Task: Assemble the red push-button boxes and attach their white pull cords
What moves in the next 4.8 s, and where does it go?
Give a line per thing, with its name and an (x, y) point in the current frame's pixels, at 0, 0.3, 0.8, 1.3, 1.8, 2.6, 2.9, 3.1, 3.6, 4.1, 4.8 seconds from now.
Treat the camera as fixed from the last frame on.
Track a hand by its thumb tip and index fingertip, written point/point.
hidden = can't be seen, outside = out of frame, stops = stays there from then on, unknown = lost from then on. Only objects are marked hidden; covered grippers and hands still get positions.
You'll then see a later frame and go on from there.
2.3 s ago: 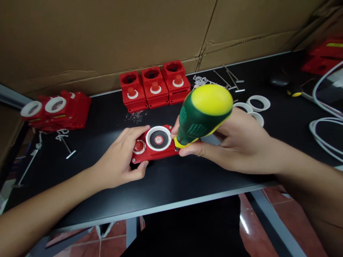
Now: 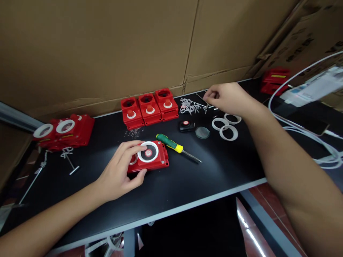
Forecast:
red push-button box with white ring: (147, 156) (141, 150) (143, 148) (146, 150) (146, 150) (140, 149) (141, 149) (141, 148) (141, 147) (137, 145) (137, 145)
white pull cord: hidden hidden hidden hidden hidden hidden (187, 108) (187, 107) (176, 130) (163, 164) (157, 162)
left hand: (141, 165)/(146, 149) (134, 159)/(139, 146) (130, 156)/(141, 146) (133, 157)/(145, 148) (133, 157)/(145, 148) (133, 158)/(138, 147) (134, 159)/(138, 147) (134, 158)/(139, 147) (137, 166)/(147, 155) (155, 190)/(170, 173) (158, 180)/(153, 180)
right hand: (205, 99)/(202, 102) (198, 110)/(198, 111) (209, 106)/(202, 106) (204, 107)/(202, 105) (204, 109)/(204, 109) (197, 106)/(196, 107) (188, 112)/(188, 114) (188, 109)/(191, 109) (171, 128)/(183, 124) (161, 175)/(167, 161) (168, 151)/(175, 145)

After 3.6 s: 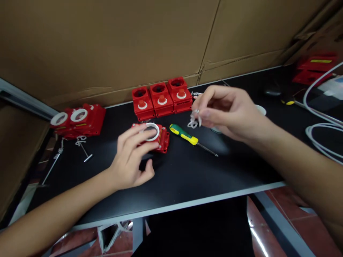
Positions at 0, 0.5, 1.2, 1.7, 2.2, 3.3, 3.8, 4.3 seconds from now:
white pull cord: (194, 120) (178, 156) (169, 154) (170, 155) (172, 151) (170, 163) (169, 164) (162, 160)
white pull cord: hidden hidden (174, 142) (179, 141) (189, 125) (189, 129) (191, 120) (215, 76)
left hand: (147, 157)/(159, 147) (166, 182)/(182, 166) (170, 172)/(164, 172) (168, 175)/(160, 174) (168, 179)/(162, 173) (154, 186)/(146, 196) (157, 186)/(146, 197) (162, 184)/(157, 194)
right hand: (191, 116)/(201, 114) (176, 168)/(181, 154) (181, 144)/(188, 137) (185, 138)/(189, 135) (190, 125)/(198, 121) (198, 131)/(203, 131) (197, 116)/(203, 112) (216, 74)/(229, 70)

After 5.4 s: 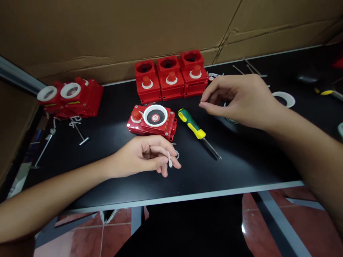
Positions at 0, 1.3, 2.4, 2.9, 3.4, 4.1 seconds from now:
white pull cord: (173, 158) (170, 154) (165, 148) stops
small silver screw: hidden (200, 134) (195, 143) (181, 150) (178, 150) (174, 146)
left hand: (179, 163)/(174, 159) (171, 167)/(162, 165) (171, 160)/(154, 161) (169, 155)/(157, 158) (169, 156)/(159, 156) (167, 155)/(161, 155)
right hand: (197, 109)/(204, 107) (194, 147)/(201, 138) (193, 156)/(195, 149) (178, 171)/(182, 153) (177, 174)/(180, 154) (171, 165)/(177, 153)

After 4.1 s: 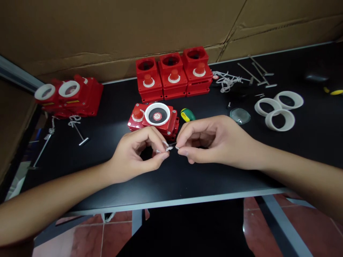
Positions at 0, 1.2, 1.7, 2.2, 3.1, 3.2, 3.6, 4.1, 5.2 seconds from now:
small silver screw: (177, 148) (173, 155) stops
right hand: (174, 169)/(180, 155) (174, 162)/(180, 163) (172, 162)/(179, 162) (172, 161)/(178, 161) (173, 160)/(179, 161) (172, 161)/(179, 161) stops

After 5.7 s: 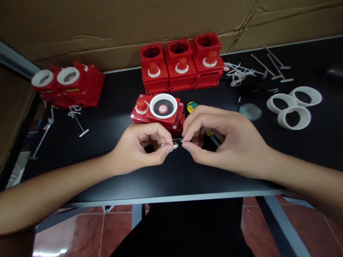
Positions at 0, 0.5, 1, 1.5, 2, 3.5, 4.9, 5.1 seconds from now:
small silver screw: (182, 141) (178, 147) (178, 148) (178, 148) (178, 145) (178, 147) stops
right hand: (182, 147)/(188, 147) (178, 154)/(183, 154) (177, 153)/(182, 153) (178, 152)/(182, 153) (178, 151)/(182, 151) (174, 158)/(188, 156) (170, 166)/(186, 158) (170, 165)/(184, 158)

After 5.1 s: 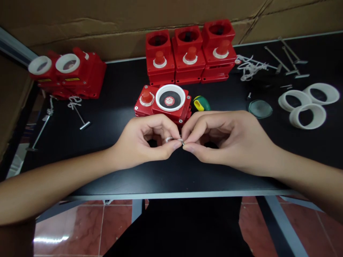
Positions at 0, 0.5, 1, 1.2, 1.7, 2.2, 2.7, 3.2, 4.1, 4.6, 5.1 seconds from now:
white pull cord: (177, 140) (175, 138) (181, 136) (181, 136) (181, 137) (181, 138) (181, 143) (180, 149) stops
left hand: (186, 148)/(175, 143) (190, 146)/(174, 144) (193, 145)/(176, 143) (191, 145)/(177, 143) (188, 146)/(178, 143) (192, 149)/(178, 146) (194, 152)/(177, 145) (186, 153)/(177, 147) (189, 154)/(175, 148) (183, 154)/(176, 149) (180, 153)/(177, 150)
right hand: (176, 161)/(190, 154) (177, 161)/(193, 153) (177, 157)/(193, 152) (177, 156)/(191, 152) (178, 156)/(192, 150) (178, 157)/(192, 151) (177, 159)/(191, 152) (178, 162)/(187, 154) (182, 152)/(185, 152) (177, 164)/(185, 149) (175, 148)/(184, 147)

